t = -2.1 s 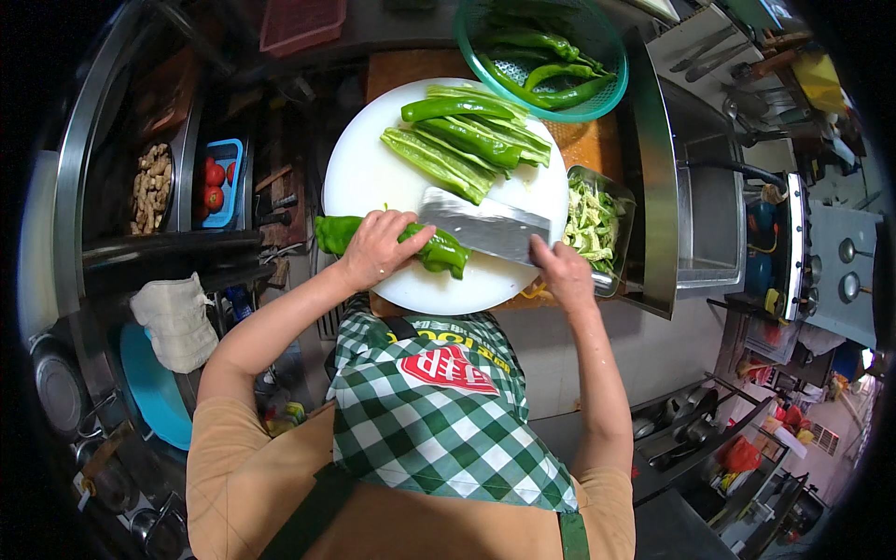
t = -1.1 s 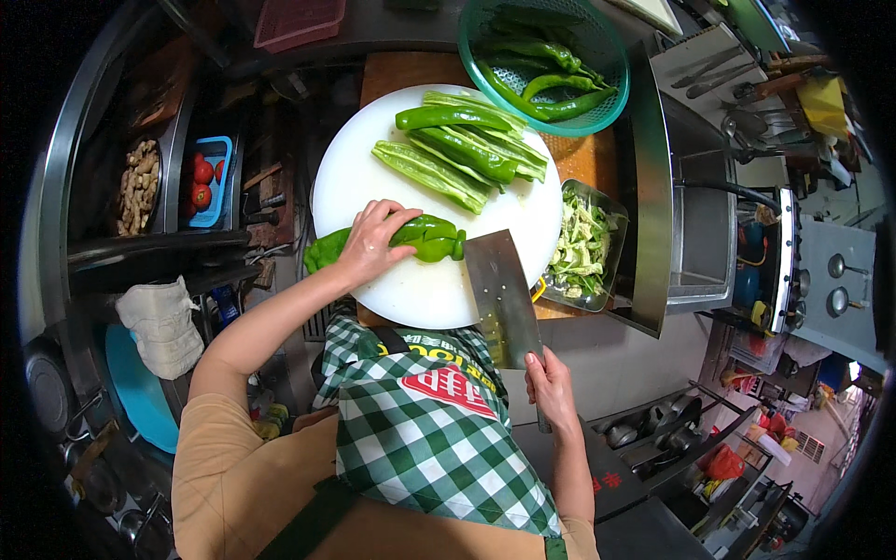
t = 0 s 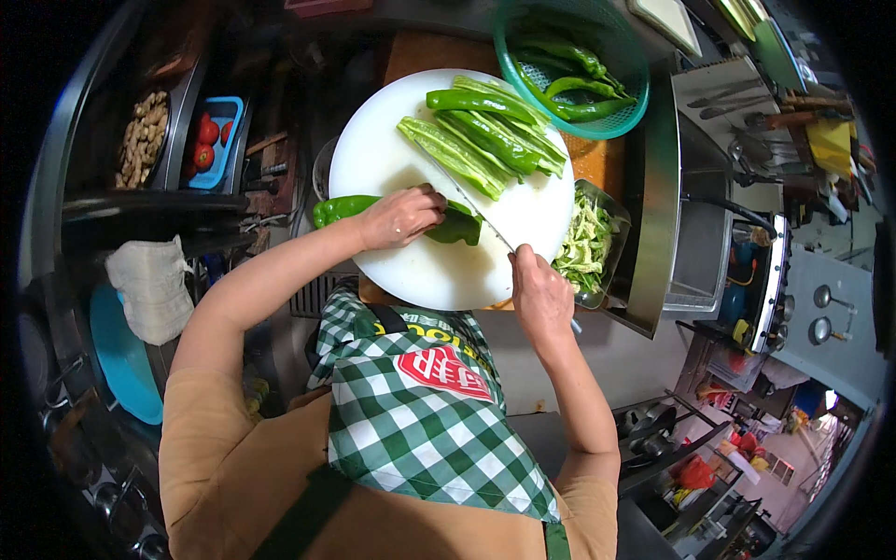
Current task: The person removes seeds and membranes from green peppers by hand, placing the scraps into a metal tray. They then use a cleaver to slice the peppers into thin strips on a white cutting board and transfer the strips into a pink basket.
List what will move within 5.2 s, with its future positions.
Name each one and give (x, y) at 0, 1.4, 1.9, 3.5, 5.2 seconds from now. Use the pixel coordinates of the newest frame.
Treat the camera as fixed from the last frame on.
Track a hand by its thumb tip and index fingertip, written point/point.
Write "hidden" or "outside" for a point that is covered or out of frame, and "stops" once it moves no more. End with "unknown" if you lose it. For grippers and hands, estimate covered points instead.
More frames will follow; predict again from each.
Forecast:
steel cleaver: (484, 220) (462, 207) (459, 202) (439, 199) (413, 204)
stacked green pepper halves: (399, 217) (397, 218) (398, 216) (386, 215) (375, 215)
left hand: (428, 231)/(441, 220) (433, 227)/(441, 218) (433, 228)/(438, 218) (404, 227)/(416, 217) (390, 227)/(394, 217)
right hand: (510, 259)/(525, 267) (498, 268)/(512, 271) (493, 260)/(507, 264) (480, 260)/(493, 264) (453, 263)/(467, 266)

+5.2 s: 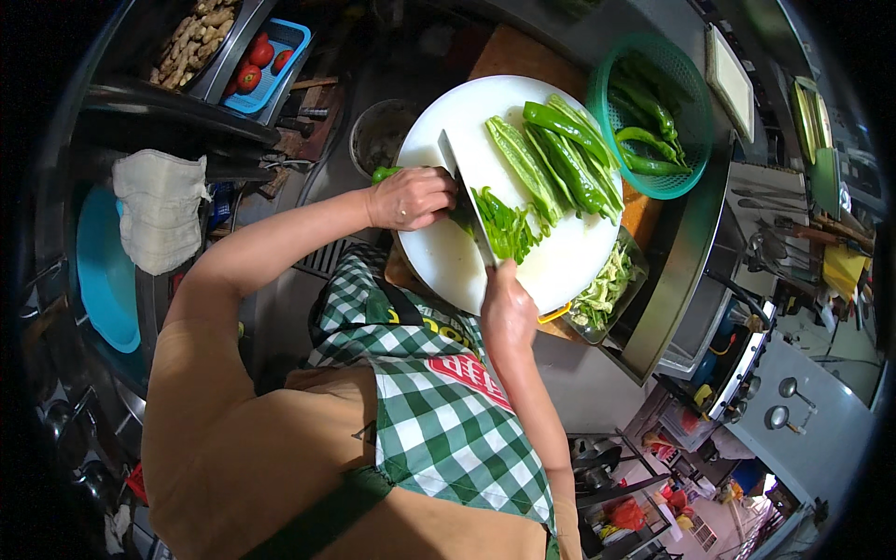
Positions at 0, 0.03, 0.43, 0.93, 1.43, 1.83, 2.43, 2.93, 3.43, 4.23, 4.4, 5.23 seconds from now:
steel cleaver: (469, 200) (465, 194) (466, 191) (456, 192) (519, 226) (508, 226) (496, 221) (489, 207) (475, 207) (473, 226) (467, 211) (456, 228)
stacked green pepper halves: (424, 197) (425, 198) (421, 196) (419, 194) (477, 232) (473, 230) (471, 226) (464, 224) (458, 222) (451, 218) (450, 216) (438, 220)
left hand: (436, 215)/(444, 206) (436, 214)/(444, 205) (430, 218)/(439, 207) (427, 218)/(434, 205) (469, 250)/(482, 241) (456, 246)/(464, 239) (451, 241)/(460, 231) (451, 243)/(458, 233) (449, 236)/(456, 228) (439, 233)/(442, 226) (438, 233)/(437, 230) (417, 231)/(420, 229)
right hand: (491, 270)/(504, 277) (490, 266)/(502, 273) (492, 266)/(505, 273) (479, 263)/(493, 269) (533, 283)/(541, 290) (526, 292)/(537, 298) (519, 291)/(529, 293) (513, 278)/(524, 282) (504, 277)/(513, 279) (497, 288)/(511, 290) (494, 280)/(508, 282) (487, 291)/(501, 295)

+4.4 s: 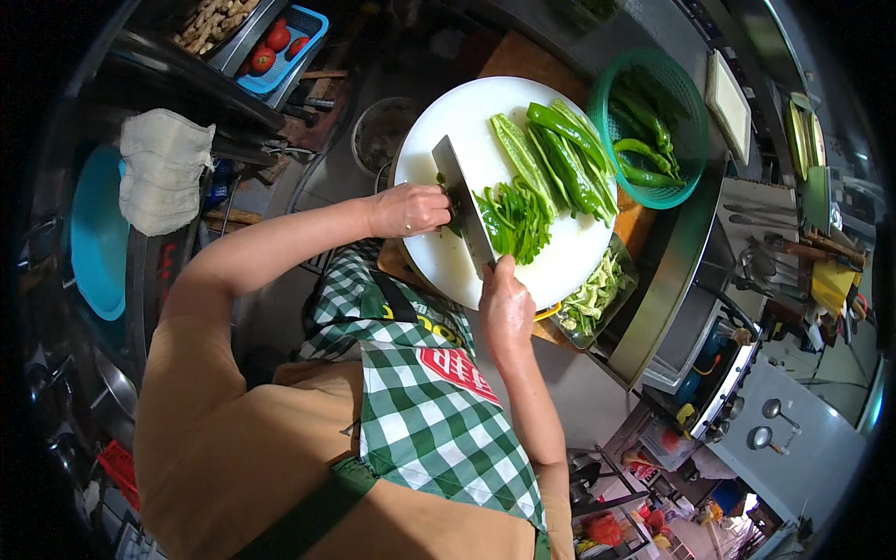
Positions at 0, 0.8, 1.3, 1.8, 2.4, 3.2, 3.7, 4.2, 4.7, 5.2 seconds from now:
steel cleaver: (466, 206) (454, 221) (460, 217) (445, 230) (556, 308) (532, 319) (531, 319) (534, 318) (538, 313) (522, 294)
stacked green pepper halves: (448, 210) (435, 213) (430, 211) (421, 207) hidden hidden hidden hidden hidden hidden
green colander of whole peppers: (648, 129) (648, 129) (648, 129) (648, 129) (648, 129) (665, 119) (694, 81) (679, 102) stops
pink rectangular basket: hidden hidden hidden hidden outside outside outside outside (570, 66) (578, 75)
left hand: (434, 227)/(434, 223) (414, 223)/(417, 222) (415, 229)/(422, 225) (410, 229)/(415, 226) (443, 192)/(447, 185) (585, 98)/(583, 99) (625, 68)/(613, 72) (450, 4)/outside (489, 62)/(498, 67) (451, 240)/(506, 218)
right hand: (488, 276)/(502, 279) (481, 287)/(495, 292) (484, 284)/(497, 287) (480, 296)/(487, 294) (539, 359)/(543, 364) (511, 358)/(517, 365) (511, 355)/(520, 354) (513, 357)/(518, 363) (518, 352)/(518, 357) (509, 331)/(504, 346)

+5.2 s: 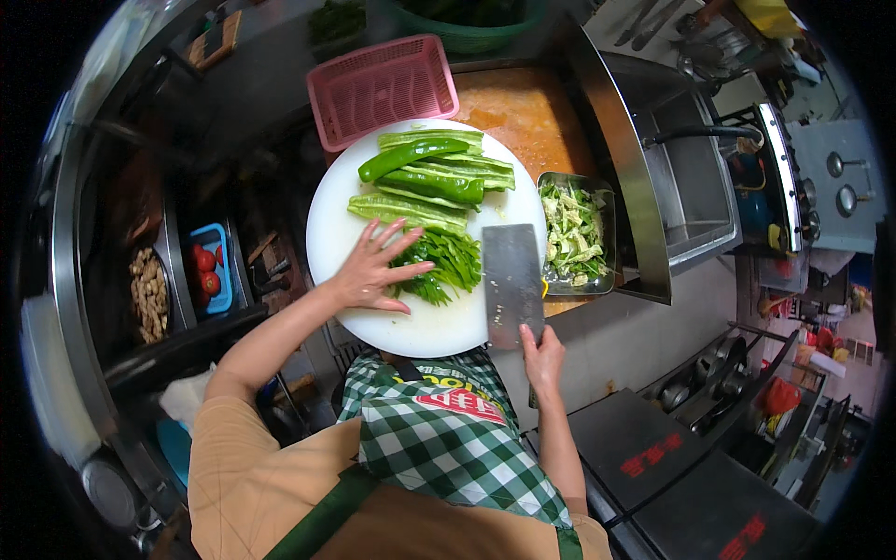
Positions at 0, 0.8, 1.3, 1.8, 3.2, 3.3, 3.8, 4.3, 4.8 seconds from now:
steel cleaver: (512, 287) (424, 236) (527, 311) (494, 288) (435, 321) (437, 291) (502, 303) (506, 266) (504, 266)
pile of thin green pepper strips: (437, 262) (412, 166) (388, 108) stops
glossy green pepper half: (412, 153) (412, 153) (412, 153) (412, 153) (412, 153) (412, 153) (442, 161) (427, 199) (414, 248)
long deseeded green pepper half: (407, 214) (407, 214) (407, 214) (407, 214) (407, 214) (407, 214) (407, 214) (407, 214) (406, 263)
left hand: (410, 304)/(430, 255) (438, 189)/(443, 138) (400, 142)/(401, 143) (447, 253)/(461, 233) (452, 320)/(458, 279) (447, 282)/(461, 247) (423, 160)/(418, 135) (398, 194)/(405, 182) (409, 250)/(415, 241)
right hand: (524, 326)/(533, 339) (450, 262)/(462, 278) (513, 364)/(511, 373) (502, 349)/(507, 352) (431, 368)/(426, 375) (428, 347)/(425, 357) (479, 359)/(479, 362) (470, 324)/(495, 304) (462, 320)/(493, 300)

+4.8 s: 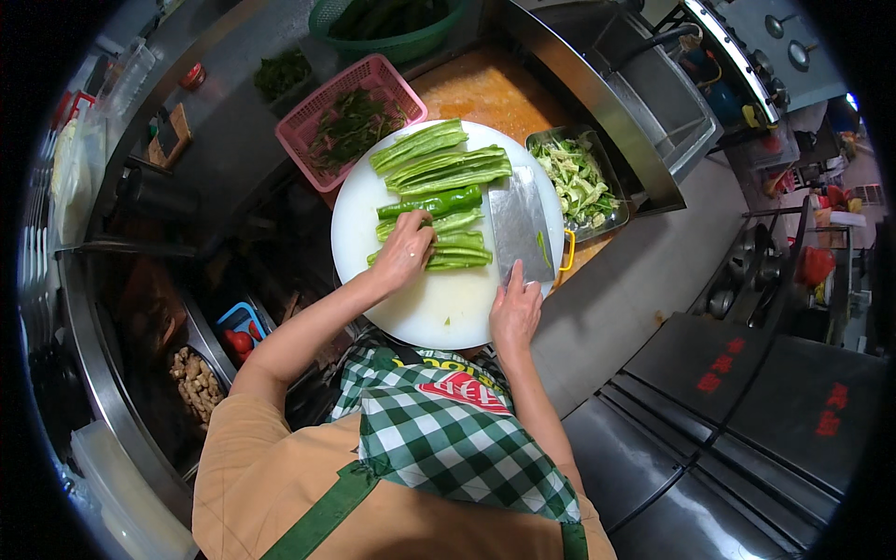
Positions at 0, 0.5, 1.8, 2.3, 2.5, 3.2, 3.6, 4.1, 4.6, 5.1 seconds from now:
steel cleaver: (519, 228) (520, 229) (520, 225) (547, 230) (514, 245) (476, 235) (480, 263) (475, 265) (482, 277) (467, 260)
glossy green pepper half: (431, 244) (433, 248) (431, 279) (428, 286) (428, 288) (434, 282) (439, 281) stops
long deseeded green pepper half: (431, 259) (435, 267) (435, 289) (429, 295) (426, 295) (427, 285) stops
pale deseeded green pepper half: (445, 221) (445, 221) (445, 221) (445, 221) (445, 221) (436, 206) stops
left hand: (428, 247)/(430, 237) (430, 257)/(426, 249) (426, 296)/(458, 288) (433, 303)/(447, 292) (435, 304)/(446, 294) (447, 296)/(449, 285) (445, 295)/(455, 287) stops
right hand: (501, 292)/(521, 263) (501, 288)/(521, 260) (503, 275)/(519, 249) (560, 292)/(566, 280) (553, 300)/(559, 298) (526, 268)/(540, 269) (534, 312)/(543, 315) (533, 323)/(531, 315) (526, 325)/(532, 324) (509, 313)/(520, 316)

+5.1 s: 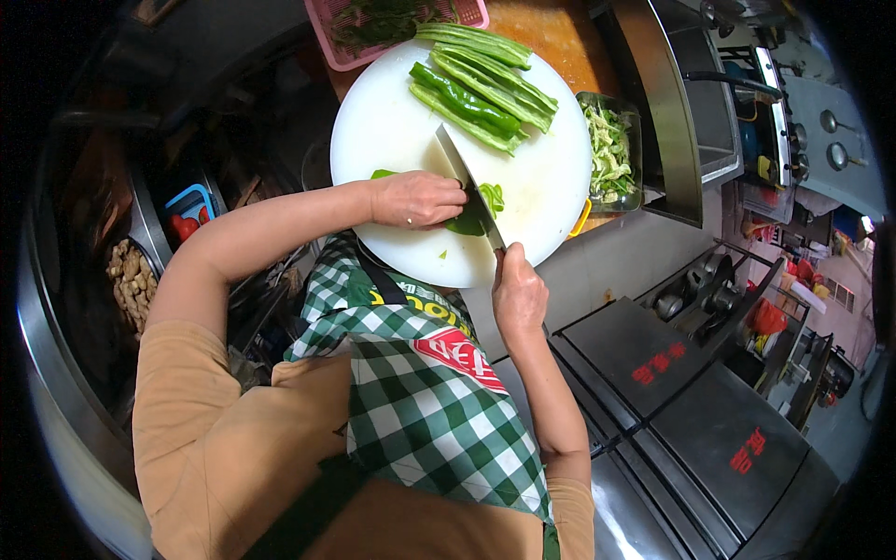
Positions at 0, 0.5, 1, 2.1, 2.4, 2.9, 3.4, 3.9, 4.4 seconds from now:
steel cleaver: (472, 189) (478, 208) (461, 198) (444, 199) (445, 208) (437, 191) (433, 208) (425, 201) (408, 184)
glossy green pepper half: (430, 202) (426, 200) (420, 197) (415, 199) (415, 199) (409, 196) (405, 198) stops
long deseeded green pepper half: (430, 204) (426, 203) (420, 200) (415, 202) (415, 202) (410, 199) (406, 201) stops
left hand: (439, 223)/(455, 211) (435, 219)/(441, 209) (423, 219)/(439, 209) (412, 220)/(419, 208) (403, 218)/(413, 209) (406, 218)/(411, 208) (400, 220)/(401, 210) (378, 217)/(393, 208) (376, 215)/(386, 206)
right hand: (501, 261)/(513, 267) (507, 276)/(518, 282) (489, 269)/(501, 274) (473, 274)/(485, 277) (476, 278)/(489, 283) (473, 268)/(483, 268) (468, 271)/(483, 273) (464, 268)/(477, 268) (448, 255)/(460, 256)

